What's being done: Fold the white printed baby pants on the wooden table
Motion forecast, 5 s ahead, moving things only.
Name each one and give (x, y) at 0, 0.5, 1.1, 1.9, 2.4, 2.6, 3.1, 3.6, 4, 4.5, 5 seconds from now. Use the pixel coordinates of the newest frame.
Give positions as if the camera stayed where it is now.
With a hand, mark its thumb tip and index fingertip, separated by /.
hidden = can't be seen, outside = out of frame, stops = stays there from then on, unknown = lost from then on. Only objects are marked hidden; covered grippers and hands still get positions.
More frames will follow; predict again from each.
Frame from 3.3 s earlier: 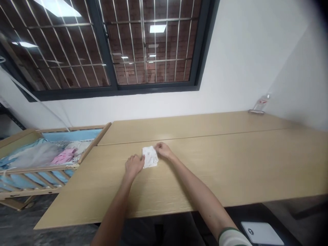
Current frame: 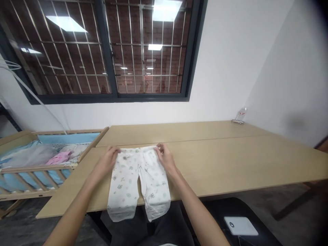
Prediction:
white printed baby pants: (139, 176) (144, 181) (144, 177) (148, 168) (146, 166) (147, 166) (146, 165) (135, 169) (133, 171) (131, 169) (134, 165)
left hand: (117, 152)/(120, 152) (133, 161)/(133, 158) (136, 158)/(134, 153) (139, 149)/(137, 146) (177, 179)/(172, 178) (182, 187)/(178, 185) (169, 173)/(168, 182) (131, 180)/(128, 194) (121, 188)/(118, 200) (131, 196)/(128, 185) (134, 207)/(134, 194)
right hand: (156, 149)/(157, 148) (158, 156)/(155, 155) (154, 155)/(152, 152) (156, 147)/(153, 145) (158, 141)/(158, 142) (157, 143)/(157, 143) (155, 139)/(156, 138) (138, 141)/(138, 138) (134, 144)/(133, 142) (122, 150)/(122, 147) (121, 192)/(112, 184)

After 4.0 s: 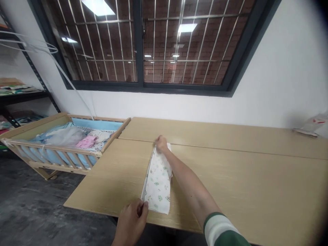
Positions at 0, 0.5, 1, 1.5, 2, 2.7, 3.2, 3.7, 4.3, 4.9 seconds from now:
white printed baby pants: (158, 178) (158, 178) (160, 173) (159, 178) (160, 178) (165, 185) (175, 183) (169, 172) (170, 171) (169, 173)
left hand: (146, 201)/(142, 215) (160, 220)/(156, 203) (159, 227)/(160, 212) (160, 223)/(163, 210) (161, 221)/(160, 207) (149, 226)/(158, 220) (160, 198)/(160, 196) (162, 154)/(162, 154) (175, 205)/(170, 192) (174, 204)/(171, 187)
right hand: (158, 143)/(157, 141) (148, 151)/(147, 146) (146, 207)/(136, 193) (154, 160)/(151, 151) (160, 153)/(157, 145) (175, 234)/(170, 226) (190, 203)/(184, 200) (175, 157)/(175, 155) (160, 204)/(149, 186) (166, 165)/(161, 156)

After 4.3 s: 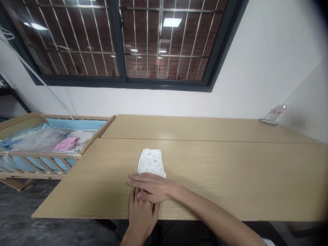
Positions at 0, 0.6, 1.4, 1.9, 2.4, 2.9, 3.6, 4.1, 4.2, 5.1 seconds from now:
white printed baby pants: (151, 165) (151, 167) (151, 166) (152, 161) (152, 158) (151, 156) (151, 154) (152, 155) (151, 155) (155, 158)
left hand: (156, 196)/(152, 185) (155, 195)/(152, 180) (136, 182)/(142, 183) (141, 166)/(142, 169) (144, 163)/(143, 165) (143, 152)/(141, 155) (153, 160)/(148, 149) (151, 160)/(144, 147) (150, 161)/(147, 148) (146, 156)/(144, 151)
right hand: (138, 197)/(128, 181) (149, 159)/(144, 151) (162, 194)/(154, 174) (162, 180)/(154, 170) (160, 160)/(157, 157) (161, 152)/(161, 148) (151, 160)/(150, 149) (154, 159)/(158, 147) (154, 161)/(157, 147) (162, 150)/(163, 144)

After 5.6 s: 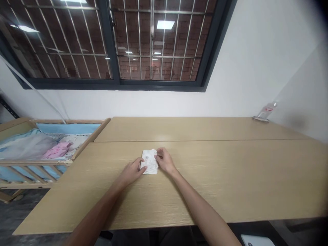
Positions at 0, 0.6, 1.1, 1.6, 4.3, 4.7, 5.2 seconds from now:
left hand: (145, 166)/(144, 162) (144, 164)/(142, 161) (159, 185)/(154, 174) (158, 184)/(152, 169) unknown
right hand: (156, 155)/(157, 151) (156, 153)/(157, 149) (143, 176)/(136, 167) (148, 159)/(144, 151) unknown

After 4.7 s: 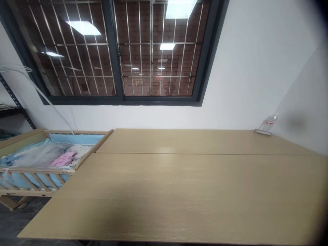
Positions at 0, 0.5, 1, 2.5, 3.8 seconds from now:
white printed baby pants: hidden hidden (126, 195) (146, 186) (134, 186)

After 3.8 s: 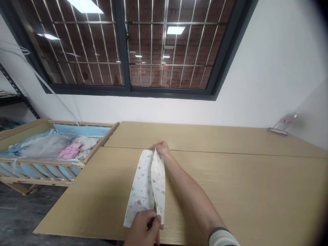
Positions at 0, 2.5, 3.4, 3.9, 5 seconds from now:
white printed baby pants: (149, 186) (156, 185) (159, 192) (162, 189) (161, 169)
left hand: (159, 212)/(160, 230) (158, 228)/(159, 215) (147, 239)/(157, 234) (150, 212)/(155, 205) (163, 199)/(159, 187)
right hand: (154, 146)/(157, 144) (151, 159)/(149, 152) outside/(163, 237) (176, 211)/(170, 209) (151, 188)/(143, 176)

